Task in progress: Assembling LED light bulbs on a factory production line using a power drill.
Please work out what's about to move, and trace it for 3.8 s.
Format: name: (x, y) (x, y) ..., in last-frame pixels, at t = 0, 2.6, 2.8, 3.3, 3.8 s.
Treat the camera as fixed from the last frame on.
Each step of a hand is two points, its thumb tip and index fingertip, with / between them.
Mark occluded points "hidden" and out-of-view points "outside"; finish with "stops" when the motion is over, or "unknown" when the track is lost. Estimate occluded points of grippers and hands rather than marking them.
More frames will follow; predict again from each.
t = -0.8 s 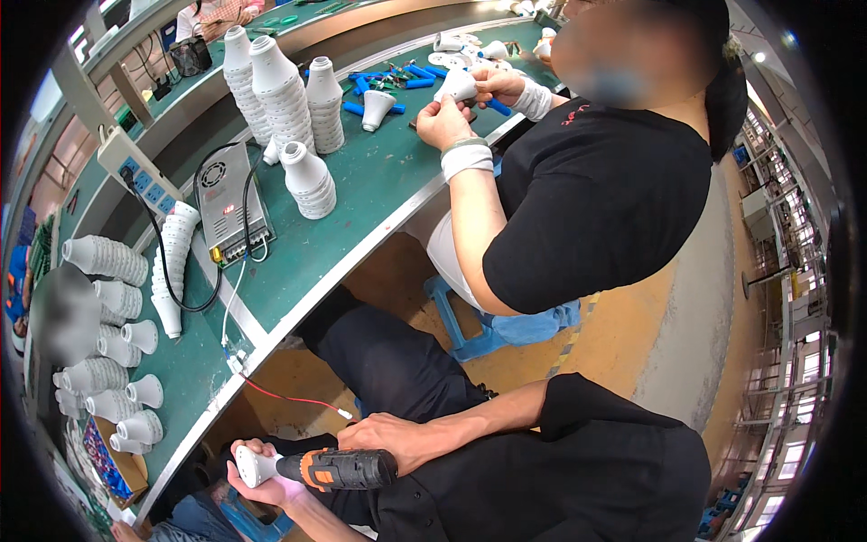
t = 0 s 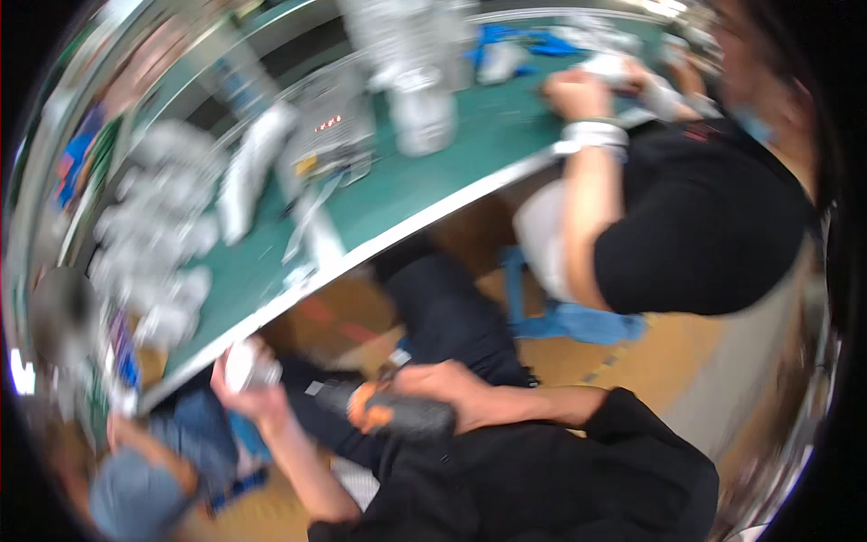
black and orange power drill: (386, 411) (429, 362) (427, 359) (405, 360) (401, 364)
white plastic bulb housing: (249, 367) (207, 269) stops
left hand: (214, 364)/(233, 342) outside (189, 163)/(183, 158) (241, 217)/(214, 197) (234, 231)/(215, 199)
right hand: (413, 429)/(401, 403) (447, 386)/(436, 365) (443, 386)/(435, 368) (424, 387)/(430, 370) (424, 386)/(430, 371)

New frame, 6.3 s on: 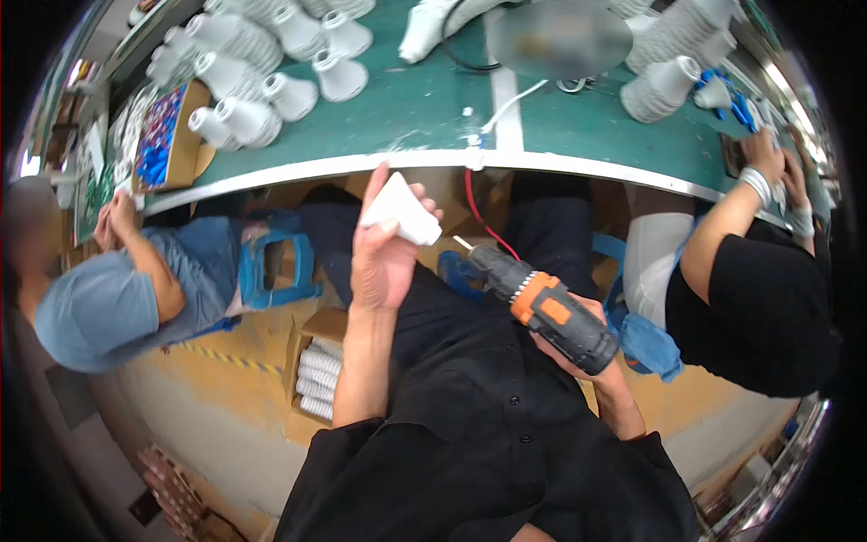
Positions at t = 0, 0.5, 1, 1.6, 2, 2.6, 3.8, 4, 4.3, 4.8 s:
black and orange power drill: (546, 308) (529, 316) (512, 324) (511, 325) (509, 328) (477, 331) (474, 318) (473, 320) (511, 328) (513, 322)
white plastic bulb housing: (401, 211) (386, 236) (388, 246) (387, 245) (391, 244) (374, 248) (377, 239) (376, 238) (404, 225) (396, 235)
left hand: (390, 224)/(387, 164) (346, 225)/(387, 190) (351, 225)/(397, 206) (350, 229)/(400, 211) (353, 230)/(400, 209) (336, 229)/(378, 207) (344, 216)/(381, 202) (342, 215)/(379, 201) (362, 213)/(412, 190) (361, 220)/(409, 201)
right hand: (527, 336)/(528, 311) (516, 348)/(517, 323) (511, 348)/(513, 327) (512, 354)/(507, 329) (508, 351)/(506, 333) (490, 356)/(498, 335) (488, 351)/(493, 330) (485, 353)/(490, 331) (507, 354)/(509, 330) (510, 345)/(507, 329)

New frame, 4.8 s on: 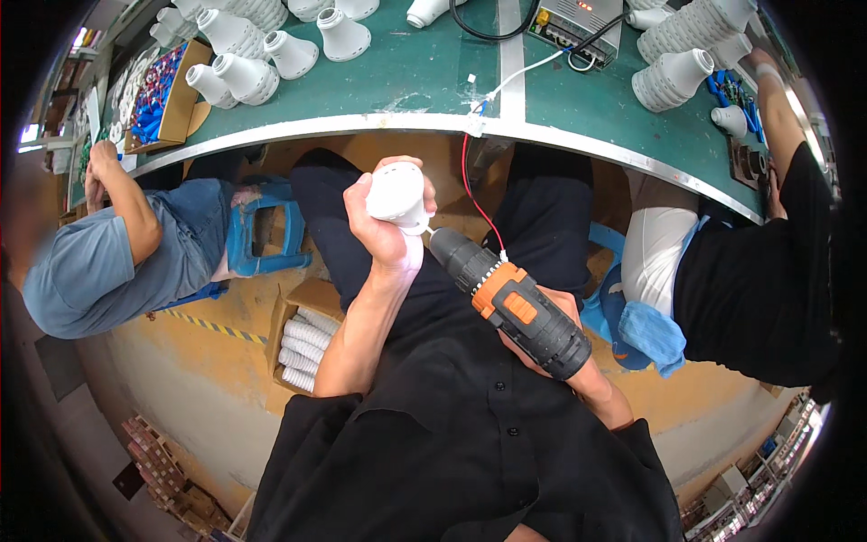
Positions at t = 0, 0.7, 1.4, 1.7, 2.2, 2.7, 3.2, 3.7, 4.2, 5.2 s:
white plastic bulb housing: (398, 196) (402, 196) (406, 198) (407, 199) (410, 200) (404, 198) (400, 197) (396, 196) (369, 185) (319, 25)
left hand: (363, 177)/(416, 164) (369, 176)/(422, 165) (373, 178)/(425, 165) (373, 179)/(426, 166) (380, 179)/(436, 167) (374, 175)/(427, 165) (371, 172)/(425, 162) (367, 173)/(421, 163) (335, 159)/(385, 144) (353, 36)/(331, 41)

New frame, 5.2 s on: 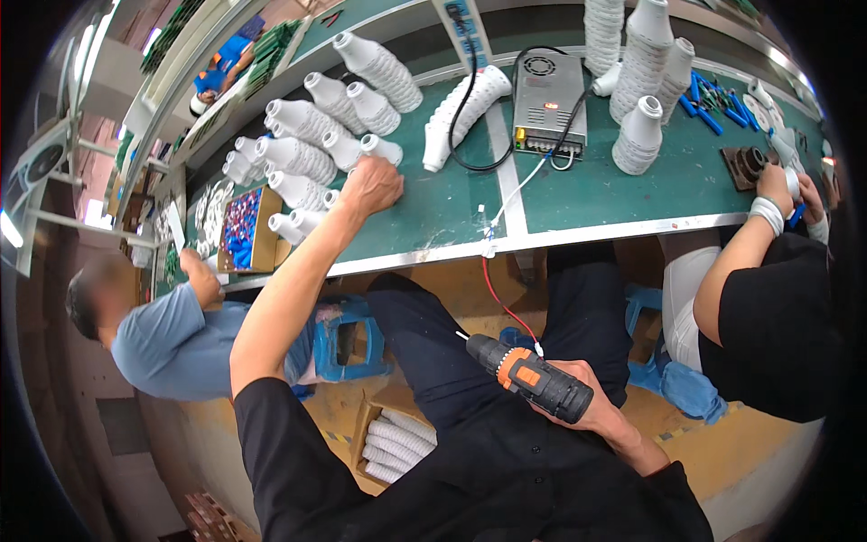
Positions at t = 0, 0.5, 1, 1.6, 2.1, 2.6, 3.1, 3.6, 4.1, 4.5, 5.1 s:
black and orange power drill: (531, 378) (529, 378) (516, 375) (548, 368) (542, 381) (541, 381) (543, 377) (542, 375) (540, 374) stops
white plastic bulb housing: (436, 150) (437, 135) (416, 170) (428, 298) (436, 314) (447, 317) (447, 318) (447, 315) (447, 315) (448, 316) (454, 312)
left hand: (393, 180)/(377, 186) (453, 149)/(428, 113) (428, 188)/(413, 146) (450, 296)/(427, 271) (407, 295)/(440, 285) (426, 295)/(446, 287) (426, 302)/(445, 290) (413, 306)/(445, 287) (414, 307)/(445, 288) (414, 308)/(446, 288) (421, 306)/(454, 287)

